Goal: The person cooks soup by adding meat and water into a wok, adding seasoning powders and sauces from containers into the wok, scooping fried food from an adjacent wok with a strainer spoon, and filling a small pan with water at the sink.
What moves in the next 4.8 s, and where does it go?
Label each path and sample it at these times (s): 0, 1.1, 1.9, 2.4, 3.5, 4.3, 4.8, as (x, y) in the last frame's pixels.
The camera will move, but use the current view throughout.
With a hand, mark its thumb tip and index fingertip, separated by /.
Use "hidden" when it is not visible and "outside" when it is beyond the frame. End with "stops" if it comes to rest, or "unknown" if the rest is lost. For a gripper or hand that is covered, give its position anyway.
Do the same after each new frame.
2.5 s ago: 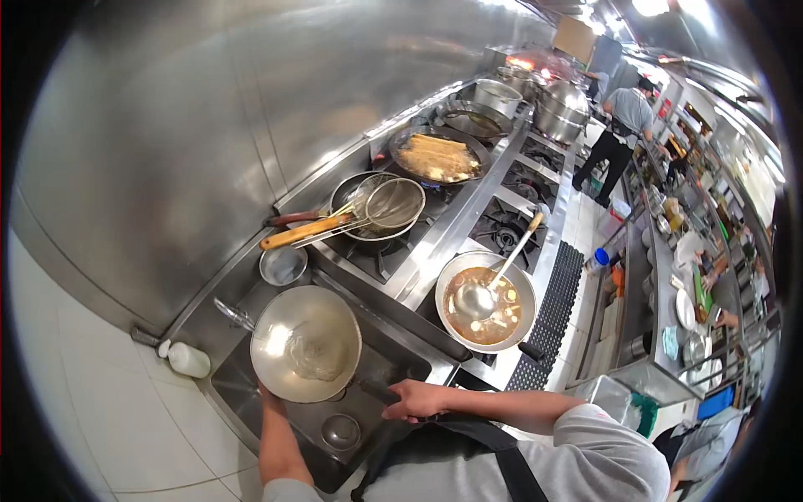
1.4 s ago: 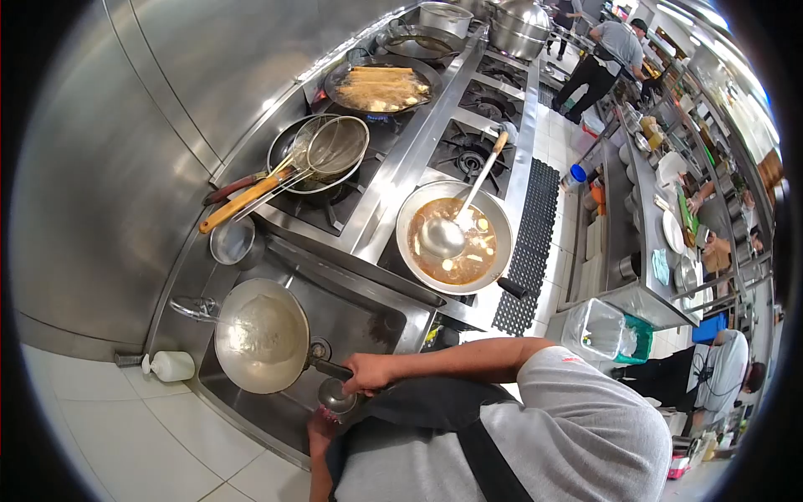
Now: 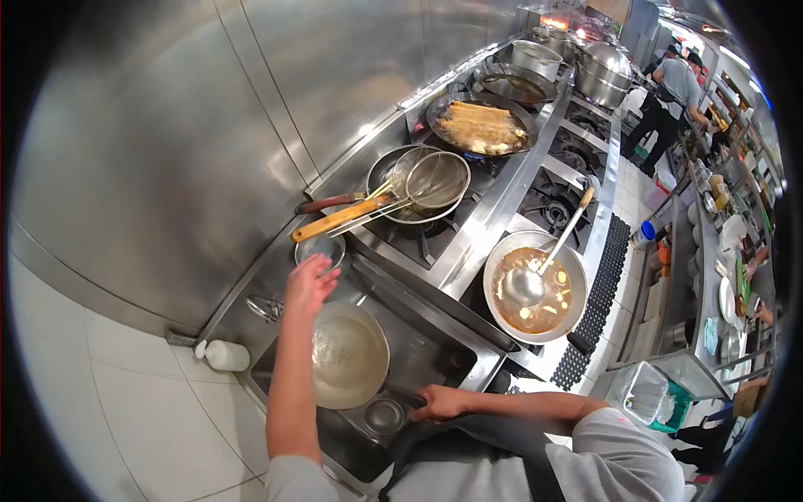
small metal pan with black handle: (344, 355) (362, 347) (384, 334) (398, 329) (391, 325) (396, 330) (400, 330)
round mesh strainer with metal handle: (437, 181) (451, 109) (500, 119) (524, 110) (492, 127) (508, 130) (492, 129)
left hand: (318, 258)/(322, 255) (410, 147)/(405, 154) (469, 144)/(464, 148) (501, 127)/(492, 126) (452, 152)/(451, 158) (477, 152)/(480, 155) (457, 154)/(453, 158)
right hand: (413, 418)/(420, 415) (430, 409)/(429, 408) (441, 397)/(436, 393) (448, 392)/(443, 391) (447, 394)/(445, 392) (445, 395)/(442, 392) (448, 393)/(448, 394)

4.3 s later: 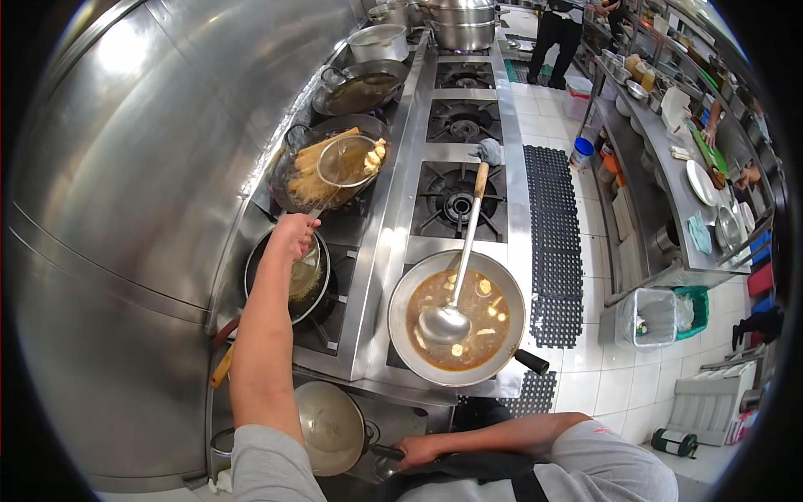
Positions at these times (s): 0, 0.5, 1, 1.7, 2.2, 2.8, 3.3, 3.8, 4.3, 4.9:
small metal pan with black handle: (329, 428) (331, 428) (334, 430) (335, 430) (329, 430) (332, 432) (333, 432) (314, 432) (304, 445) (285, 462)
round mesh strainer with metal handle: (348, 162) (338, 165) (351, 161) (351, 157) (350, 168) (334, 162) (317, 178) (273, 273) (295, 268) (294, 263)
left hand: (314, 221)/(316, 224) (304, 226)/(305, 229) (324, 216)/(327, 218) (329, 216)/(332, 219) (314, 237)/(318, 237) (303, 235)/(309, 236) (293, 262)/(299, 262) (249, 370)/(258, 370) (255, 372)/(260, 368) (250, 480)/(248, 473)
right hand: (399, 468)/(400, 461) (400, 467)/(406, 463) (401, 468)/(404, 462) (402, 468)/(405, 462) (402, 470)/(408, 465) (400, 475)/(410, 473) (402, 478)/(415, 476) (391, 475)/(406, 473) (375, 482)/(379, 478) (363, 492)/(366, 485)

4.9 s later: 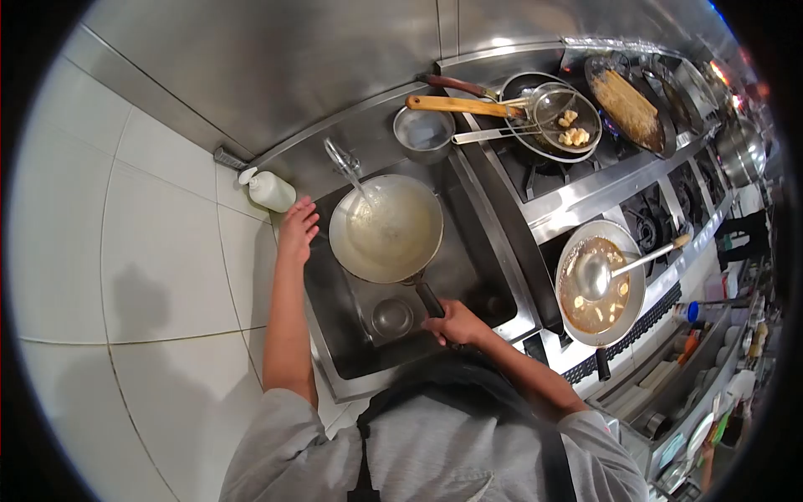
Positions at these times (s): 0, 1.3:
small metal pan with black handle: (386, 228) (480, 270)
left hand: (306, 208)/(308, 200) (345, 196)/(357, 176)
right hand: (425, 326)/(432, 322) (518, 387)/(520, 382)

